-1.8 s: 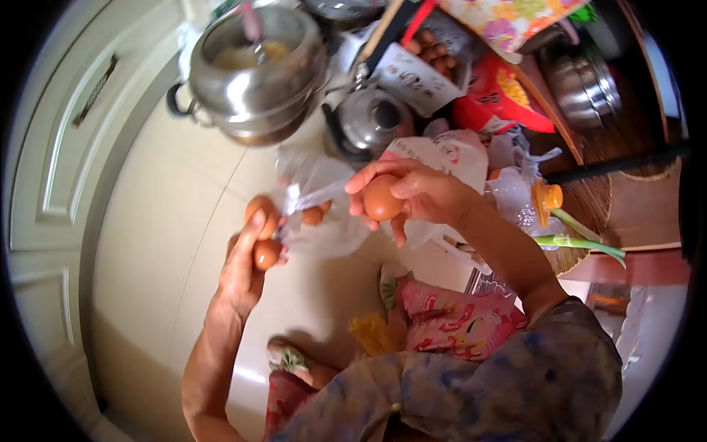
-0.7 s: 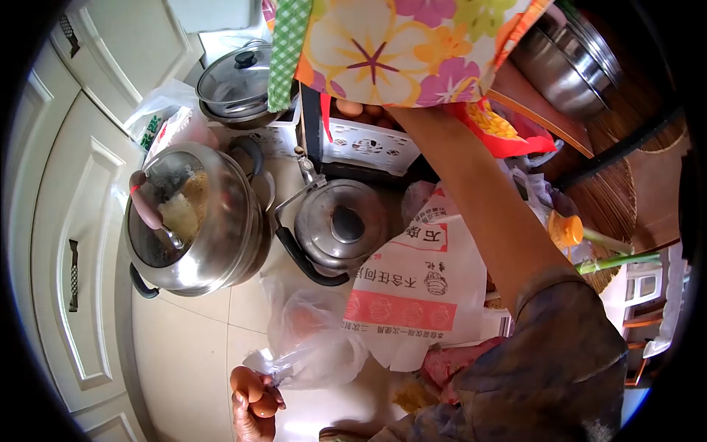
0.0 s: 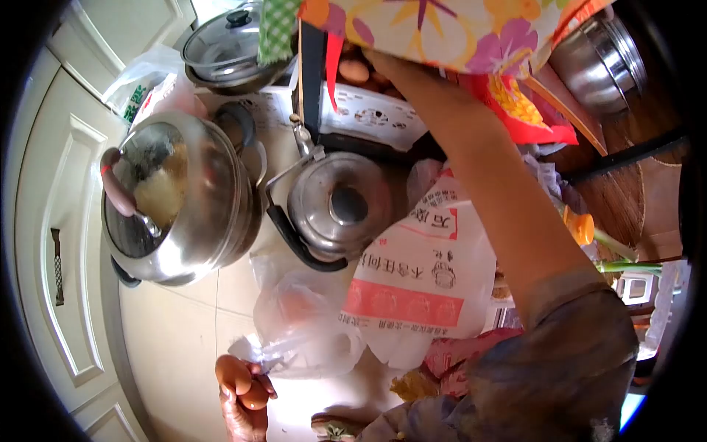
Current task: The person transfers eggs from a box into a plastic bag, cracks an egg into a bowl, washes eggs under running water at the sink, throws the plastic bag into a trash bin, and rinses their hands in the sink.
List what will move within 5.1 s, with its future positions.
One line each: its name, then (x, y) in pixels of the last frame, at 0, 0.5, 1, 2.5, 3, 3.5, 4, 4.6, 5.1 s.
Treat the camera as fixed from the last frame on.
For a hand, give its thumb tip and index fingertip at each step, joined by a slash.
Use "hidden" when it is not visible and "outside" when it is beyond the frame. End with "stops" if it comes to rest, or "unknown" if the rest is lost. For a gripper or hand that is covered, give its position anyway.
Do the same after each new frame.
bunch of brown eggs: (242, 382) (240, 397) (241, 405) (239, 407) (242, 405) (235, 403) (235, 404) (236, 410) (244, 413)
clear plastic bag of eggs: (306, 324) (295, 362) (292, 371) (277, 385) (296, 365) (292, 350) (278, 371) (270, 385) (272, 392)
brown egg: hidden hidden hidden (312, 390) (390, 122) hidden hidden hidden hidden
left hand: (225, 389)/(245, 361) (218, 398)/(231, 366) (222, 407)/(231, 374) (222, 410)/(241, 379) (221, 408)/(238, 377) (216, 408)/(233, 375) (215, 406)/(232, 376) (217, 412)/(239, 384) (227, 415)/(250, 389)
right hand: (375, 43)/(375, 50) (338, 307)/(337, 307) (284, 322)/(291, 321) (323, 388)/(287, 376) (381, 123)/(376, 111) (415, 68)/(417, 59) (402, 67)/(413, 62) (291, 350)/(289, 342) (280, 331)/(292, 340)

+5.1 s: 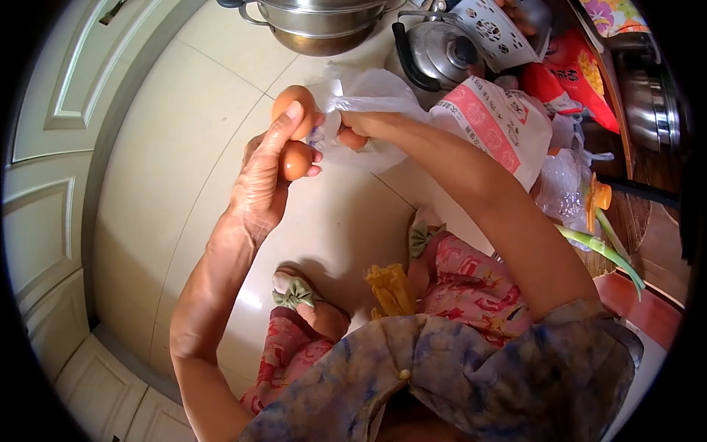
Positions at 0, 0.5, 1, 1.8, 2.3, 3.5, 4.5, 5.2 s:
bunch of brown eggs: (295, 135) (280, 132) (282, 132) (285, 136) (286, 137) (287, 141) (291, 149) (290, 156)
clear plastic bag of eggs: (368, 108) (353, 110) (354, 113) (364, 114) (388, 115) (371, 114) (351, 117) (366, 117)
brown egg: (352, 137) (351, 131) (392, 133) (425, 114) (506, 39) hidden hidden hidden
left hand: (294, 104)/(317, 119) (274, 102)/(299, 111) (274, 100)/(302, 110) (277, 106)/(299, 109) (271, 107)/(293, 110) (278, 110)/(303, 117) (288, 119)/(314, 134) (283, 127)/(307, 134)
right hand: (344, 119)/(354, 130) (357, 139)/(351, 143) (417, 109)/(365, 134) (447, 106)/(399, 108) (519, 39)/(504, 30) (488, 63)/(486, 85) (348, 124)/(356, 132) (333, 135)/(339, 138)

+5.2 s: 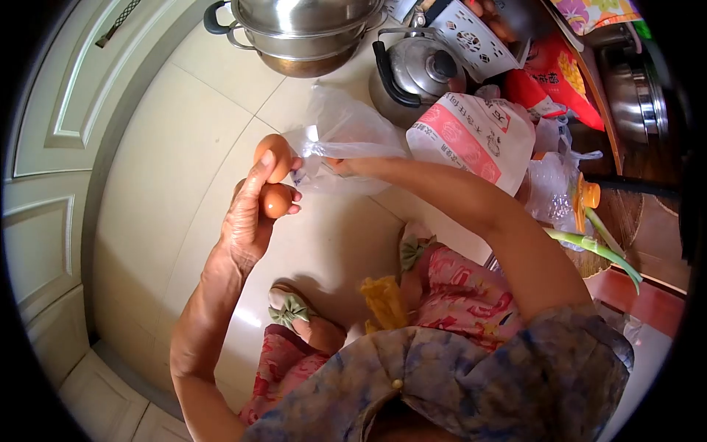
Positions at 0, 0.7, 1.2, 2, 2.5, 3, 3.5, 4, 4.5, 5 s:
bunch of brown eggs: (275, 179) (280, 185) (280, 183) (273, 181) (275, 180) (275, 181) (270, 181) (264, 181) (223, 169) (171, 136)
cracked brown egg: hidden hidden hidden hidden hidden hidden (346, 172) (365, 182) (352, 116) (297, 43)
left hand: (267, 153)/(291, 158) (273, 159)/(295, 164) (274, 156)/(294, 160) (263, 155)/(289, 158) (267, 154)/(286, 154) (268, 154)/(291, 158) (263, 155)/(288, 158) (252, 156)/(275, 153) (204, 147)/(231, 146) (159, 116)/(196, 127)
right hand: (318, 155)/(325, 158) (321, 170)/(325, 172) (323, 167)/(325, 169) (357, 172)/(354, 164) (332, 154)/(331, 151) (321, 166)/(323, 166) (335, 168)/(343, 176) (373, 173)/(357, 191) (356, 102)/(336, 134) (297, 18)/(289, 70)

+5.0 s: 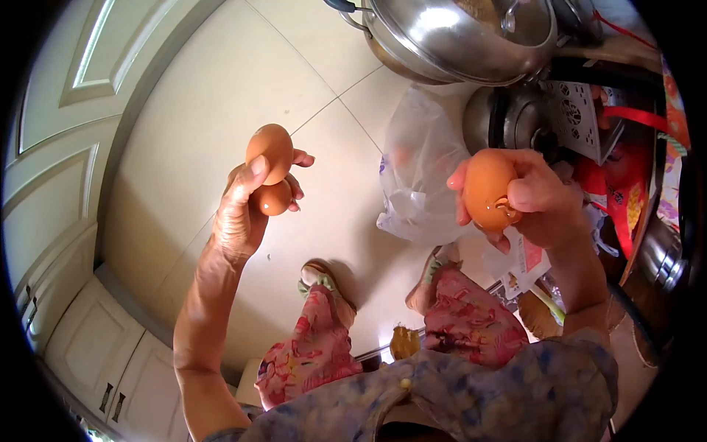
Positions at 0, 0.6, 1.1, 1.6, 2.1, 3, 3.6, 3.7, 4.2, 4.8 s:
bunch of brown eggs: (271, 173) hidden hidden hidden hidden hidden (85, 408) (85, 407) (91, 398) (93, 396)

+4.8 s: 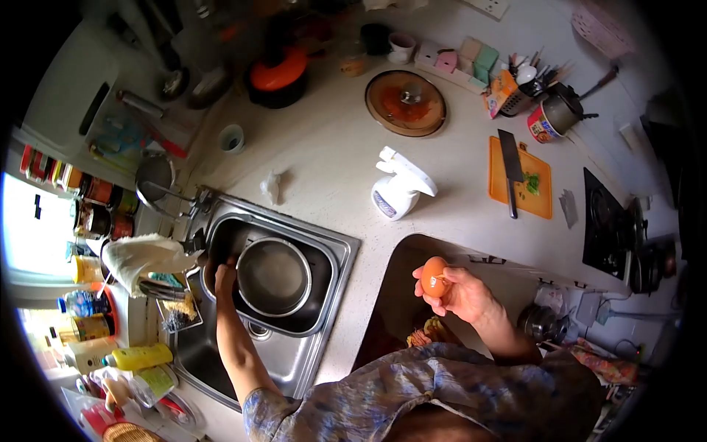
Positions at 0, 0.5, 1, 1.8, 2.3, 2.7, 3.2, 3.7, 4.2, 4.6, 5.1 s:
cracked brown egg: (435, 277) (453, 277) (510, 276) (588, 374) (589, 374) (601, 357) (600, 356) (611, 342) (609, 345) (606, 354) (603, 358)
white dish drawer: (578, 283) (578, 283) (578, 283) (578, 283) (578, 283) (578, 283) (573, 284) (569, 295) (566, 325) (562, 334) (558, 334)
left hand: (234, 258)/(229, 268) (234, 263)/(227, 269) (225, 266)/(216, 268) (509, 311)/(507, 307) (579, 317)/(578, 314) (584, 306)/(582, 303) (574, 302)/(572, 298) (571, 318)/(569, 315) (572, 340)/(569, 338) (570, 351)/(565, 350) (582, 296)/(584, 292)
right hand: (450, 266)/(420, 275) (468, 268)/(435, 274) (527, 270)/(498, 270) (591, 375)/(588, 370) (592, 376)/(590, 367) (604, 359)/(601, 351) (602, 358)/(598, 351) (615, 343)/(611, 337) (613, 346)/(608, 340) (610, 355)/(606, 349) (606, 359)/(603, 354)

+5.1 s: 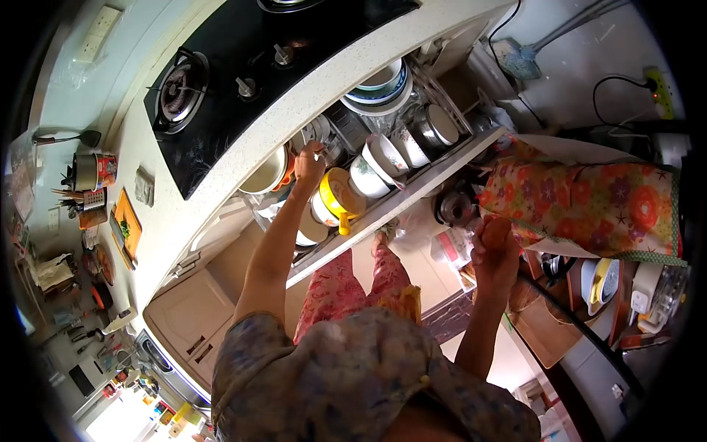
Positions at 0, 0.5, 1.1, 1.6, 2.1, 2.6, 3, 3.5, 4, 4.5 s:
cracked brown egg: (496, 232) (494, 234) (490, 229) (326, 225) (184, 255) (136, 258) (123, 268) (128, 251) (127, 247) (127, 244)
small steel bowl: (329, 152) (329, 146) (254, 179) (126, 268) (128, 261) (139, 247) stops
left hand: (320, 155)/(320, 144) (324, 151)/(324, 144) (282, 189)/(276, 173) (162, 260)/(154, 253) (159, 262)/(151, 255) (159, 257)/(149, 249) (113, 269)/(118, 255) (128, 258)/(127, 242) (130, 254)/(125, 241) (130, 252)/(125, 239)
right hand: (512, 232)/(493, 216) (510, 232)/(488, 218) (507, 227)/(483, 211) (338, 214)/(313, 207) (175, 250)/(181, 242) (127, 254)/(138, 252) (115, 268)/(126, 265) (126, 260)/(133, 251) (128, 254)/(132, 245) (130, 254)/(128, 241)

